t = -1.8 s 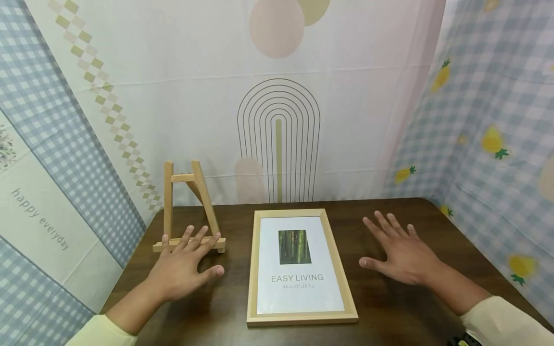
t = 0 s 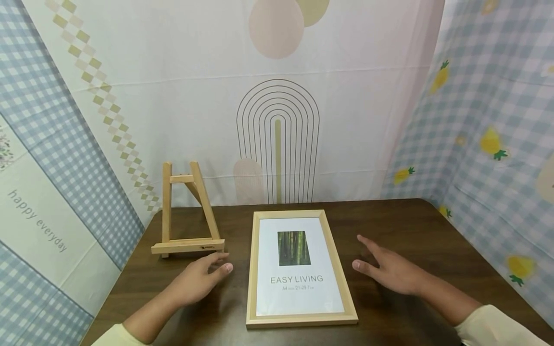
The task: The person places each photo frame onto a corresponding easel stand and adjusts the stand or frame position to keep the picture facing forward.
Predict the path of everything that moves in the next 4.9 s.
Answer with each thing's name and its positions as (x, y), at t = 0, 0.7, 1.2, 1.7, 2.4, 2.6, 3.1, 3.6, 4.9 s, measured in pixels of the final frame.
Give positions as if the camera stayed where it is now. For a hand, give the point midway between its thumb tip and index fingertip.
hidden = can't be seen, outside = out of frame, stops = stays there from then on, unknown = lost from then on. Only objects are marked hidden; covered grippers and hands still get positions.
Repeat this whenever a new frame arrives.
left hand: (233, 258) (241, 270) (249, 276) (254, 280) (257, 279) (256, 279) (250, 277) stops
right hand: (358, 247) (351, 257) (345, 266) (343, 273) (340, 277) (340, 277) (344, 275) (345, 276) (343, 272)

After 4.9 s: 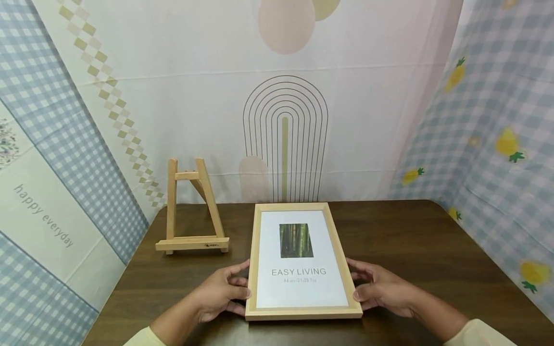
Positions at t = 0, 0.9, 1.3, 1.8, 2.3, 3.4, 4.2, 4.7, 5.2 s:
wooden photo frame with forest picture: (297, 255) (297, 249) (296, 245) (294, 242) (294, 239) (293, 232) (292, 230) stops
left hand: (254, 276) (254, 271) (253, 268) (252, 265) (252, 262) (250, 257) (249, 254) stops
right hand: (350, 274) (348, 268) (347, 266) (345, 263) (344, 260) (342, 255) (341, 252) stops

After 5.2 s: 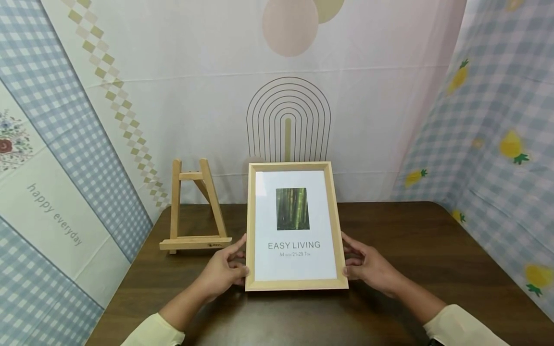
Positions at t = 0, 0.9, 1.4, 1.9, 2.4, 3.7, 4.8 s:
wooden photo frame with forest picture: (293, 226) (294, 222) (294, 222) (293, 220) (292, 219) (289, 214) (288, 211)
left hand: (250, 251) (252, 247) (252, 248) (251, 246) (250, 245) (246, 241) (245, 238)
right hand: (342, 249) (343, 246) (343, 247) (341, 246) (340, 244) (338, 240) (336, 237)

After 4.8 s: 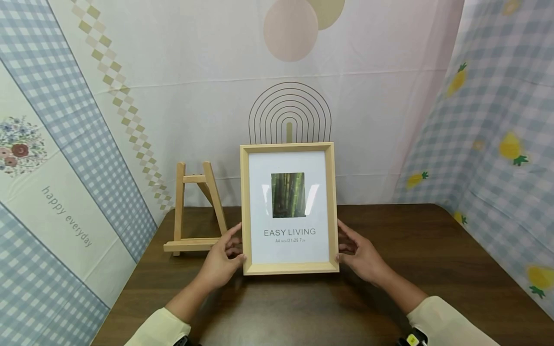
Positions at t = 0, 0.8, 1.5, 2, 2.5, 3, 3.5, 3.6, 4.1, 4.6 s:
wooden photo frame with forest picture: (289, 212) (289, 211) (287, 208) (285, 205) (284, 203) (283, 199) (280, 197) (280, 196) (277, 194) (275, 192)
left hand: (246, 239) (246, 237) (245, 234) (243, 232) (241, 229) (239, 226) (237, 224) (237, 224) (233, 222) (231, 220)
right hand: (337, 238) (338, 235) (335, 233) (334, 230) (333, 228) (331, 225) (330, 222) (329, 222) (326, 219) (323, 217)

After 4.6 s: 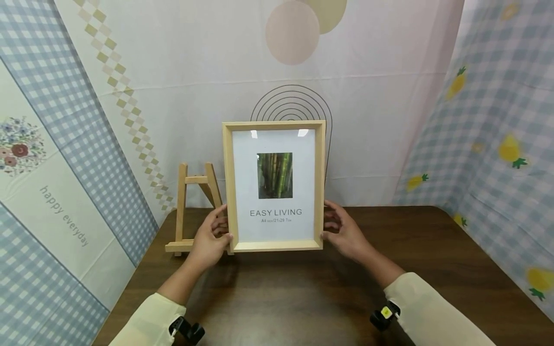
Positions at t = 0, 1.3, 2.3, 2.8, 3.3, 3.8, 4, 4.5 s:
wooden photo frame with forest picture: (275, 192) (265, 189) (258, 188) (255, 187) (254, 186) (250, 186) stops
left hand: (231, 220) (222, 216) (214, 214) (212, 214) (210, 212) (207, 212) stops
right hand: (324, 217) (313, 214) (305, 212) (304, 212) (302, 211) (298, 210) stops

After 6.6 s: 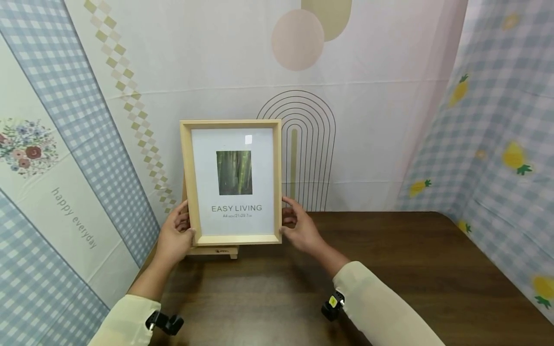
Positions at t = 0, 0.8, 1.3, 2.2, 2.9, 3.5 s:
wooden photo frame with forest picture: (235, 188) (231, 186) (229, 186) (222, 187) (217, 186) (213, 186)
left hand: (191, 213) (188, 211) (185, 212) (177, 213) (173, 213) (170, 213)
right hand: (283, 213) (279, 210) (277, 209) (270, 210) (266, 208) (262, 209)

